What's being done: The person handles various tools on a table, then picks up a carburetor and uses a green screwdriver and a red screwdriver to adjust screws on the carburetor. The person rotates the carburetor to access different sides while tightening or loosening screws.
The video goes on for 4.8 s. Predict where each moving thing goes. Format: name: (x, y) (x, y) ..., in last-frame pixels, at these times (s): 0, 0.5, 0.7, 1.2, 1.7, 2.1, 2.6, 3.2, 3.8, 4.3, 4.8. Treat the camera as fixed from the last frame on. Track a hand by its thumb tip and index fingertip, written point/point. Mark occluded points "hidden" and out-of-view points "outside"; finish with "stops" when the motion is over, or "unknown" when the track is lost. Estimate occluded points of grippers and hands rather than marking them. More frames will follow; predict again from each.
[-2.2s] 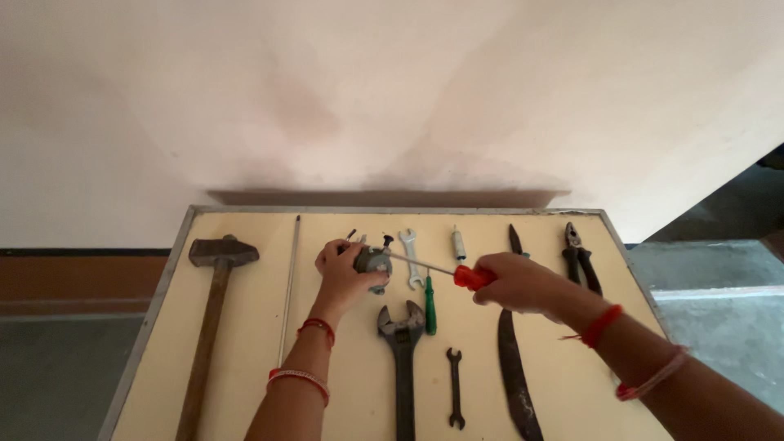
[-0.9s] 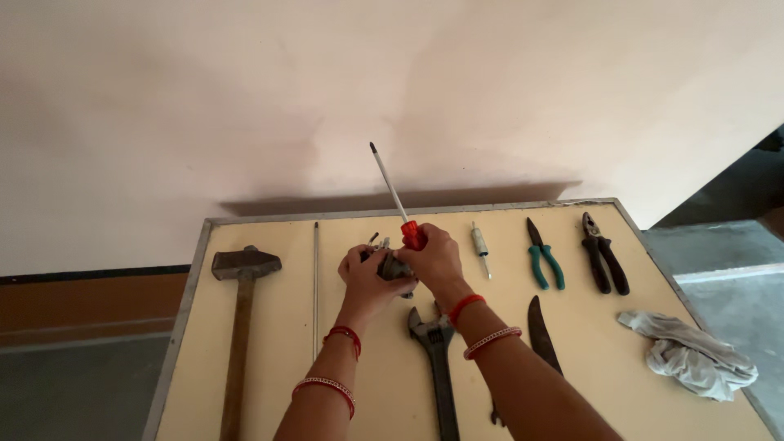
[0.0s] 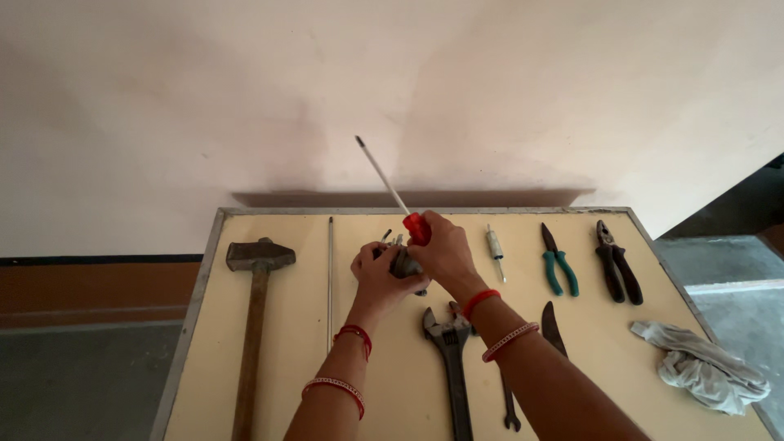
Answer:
red-handled screwdriver: (409, 216) (411, 216) (419, 217) (501, 267) (496, 263) (495, 263) (493, 260) (494, 258) (491, 258) (487, 251) (467, 244)
left hand: (428, 282)/(406, 257) (427, 282)/(407, 257) (424, 282)/(405, 257) (424, 275)/(401, 253) (422, 278)/(399, 253) (423, 278)/(397, 253) (423, 278)/(397, 253) (421, 279)/(398, 256) (423, 277)/(398, 254) (420, 278)/(399, 251) (416, 268)/(392, 245)
right hand: (411, 247)/(420, 231) (413, 246)/(424, 232) (411, 249)/(428, 242) (515, 284)/(507, 254) (511, 284)/(505, 255) (512, 280)/(503, 252) (510, 277)/(503, 251) (511, 273)/(504, 247) (508, 276)/(503, 250) (506, 267)/(494, 241) (496, 253)/(476, 242)

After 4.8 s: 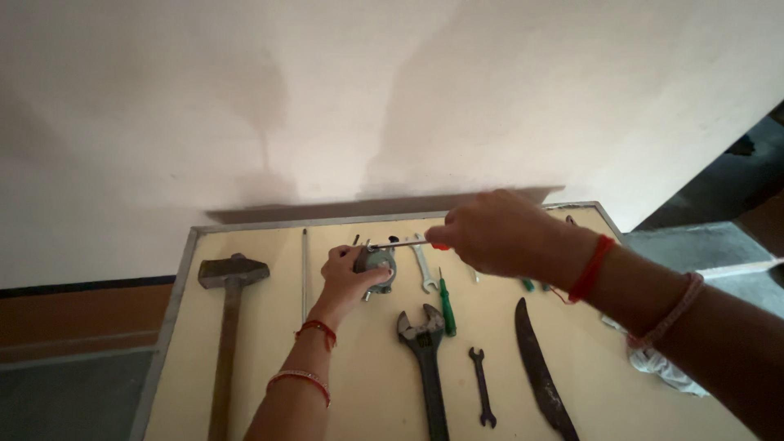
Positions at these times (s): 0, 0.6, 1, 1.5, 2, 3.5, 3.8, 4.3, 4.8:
red-handled screwdriver: (430, 241) (434, 248) (435, 237) (414, 241) (427, 244) (424, 237) (421, 230) (423, 231) (430, 214)
right hand: (458, 248)/(438, 238) (461, 255)/(448, 240) (471, 248)/(441, 234) (449, 250)/(443, 247) (460, 252)/(446, 235) (455, 238)/(440, 226) (458, 231)/(447, 222) (462, 240)/(452, 224) (465, 219)/(455, 201)

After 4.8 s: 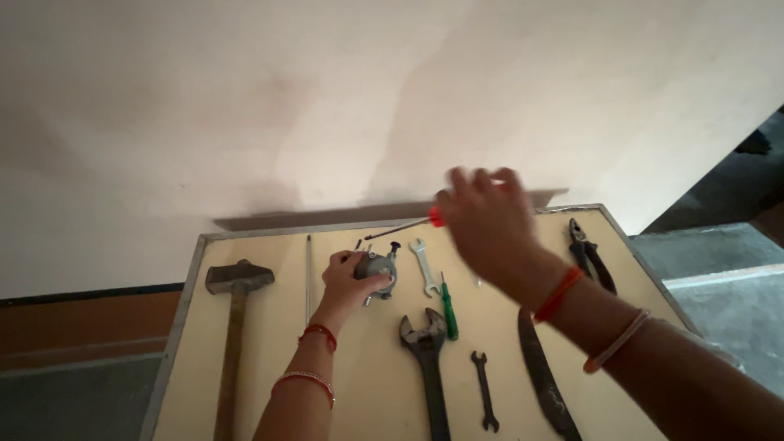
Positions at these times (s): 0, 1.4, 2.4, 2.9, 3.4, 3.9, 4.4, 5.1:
red-handled screwdriver: (430, 218) (367, 232) (359, 241) (450, 254) (461, 288) (454, 292) stops
right hand: (465, 223)/(455, 205) (382, 256)/(386, 238) (378, 257)/(379, 243) (470, 265)/(474, 247) (481, 304)/(478, 282) (471, 306)/(467, 284) (474, 299)/(471, 280) (473, 296)/(472, 280)

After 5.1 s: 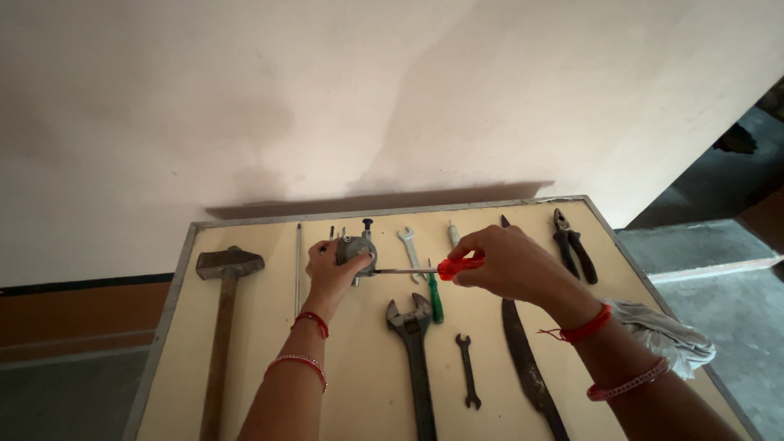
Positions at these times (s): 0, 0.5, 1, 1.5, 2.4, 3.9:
grey metal carburetor: (356, 251) (355, 252) (355, 252) (354, 252) (360, 255) (319, 279)
red-handled screwdriver: (437, 271) (438, 270) (436, 269) (437, 268) (409, 263) (379, 277)
left hand: (371, 257)/(348, 246) (371, 258)/(349, 246) (371, 257)/(348, 245) (370, 256)/(347, 245) (377, 263)/(355, 246) (323, 278)/(315, 266)
right hand: (456, 280)/(456, 265) (457, 278)/(457, 265) (452, 275)/(455, 265) (455, 275)/(456, 264) (434, 258)/(431, 256) (386, 303)/(383, 282)

